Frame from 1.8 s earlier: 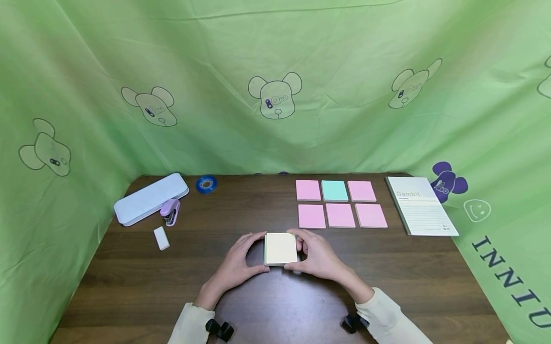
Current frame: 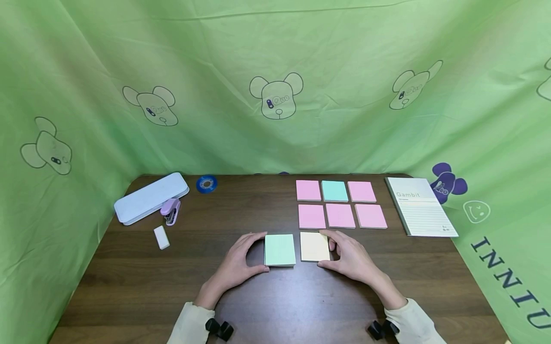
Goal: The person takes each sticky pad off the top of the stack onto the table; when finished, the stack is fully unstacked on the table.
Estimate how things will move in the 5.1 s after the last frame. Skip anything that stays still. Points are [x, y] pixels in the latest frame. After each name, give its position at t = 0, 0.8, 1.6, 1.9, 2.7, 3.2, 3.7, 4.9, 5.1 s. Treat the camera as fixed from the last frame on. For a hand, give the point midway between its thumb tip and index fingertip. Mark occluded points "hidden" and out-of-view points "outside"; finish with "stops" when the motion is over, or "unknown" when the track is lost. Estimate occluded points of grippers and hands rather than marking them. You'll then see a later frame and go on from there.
light green sticky pad: [280, 249] [280, 249] [282, 249] [293, 248] [344, 245] [348, 247] stops
right hand: [324, 250] [308, 249] [290, 253] [301, 251] [353, 249] [357, 251] [355, 248] [291, 255] [289, 256]

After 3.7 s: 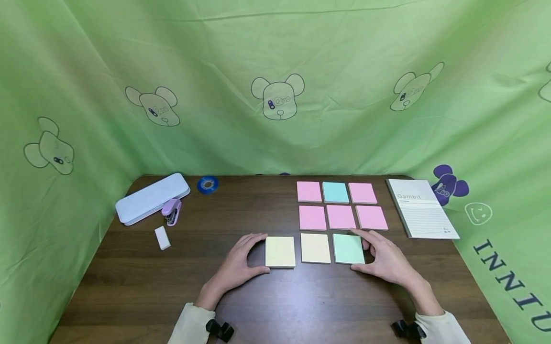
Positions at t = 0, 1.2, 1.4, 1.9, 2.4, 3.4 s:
pale yellow sticky pad: [280, 251] [280, 251] [280, 251] [282, 250] [288, 227] [282, 220]
right hand: [356, 250] [292, 256] [290, 257] [291, 255] [297, 232] [290, 222]

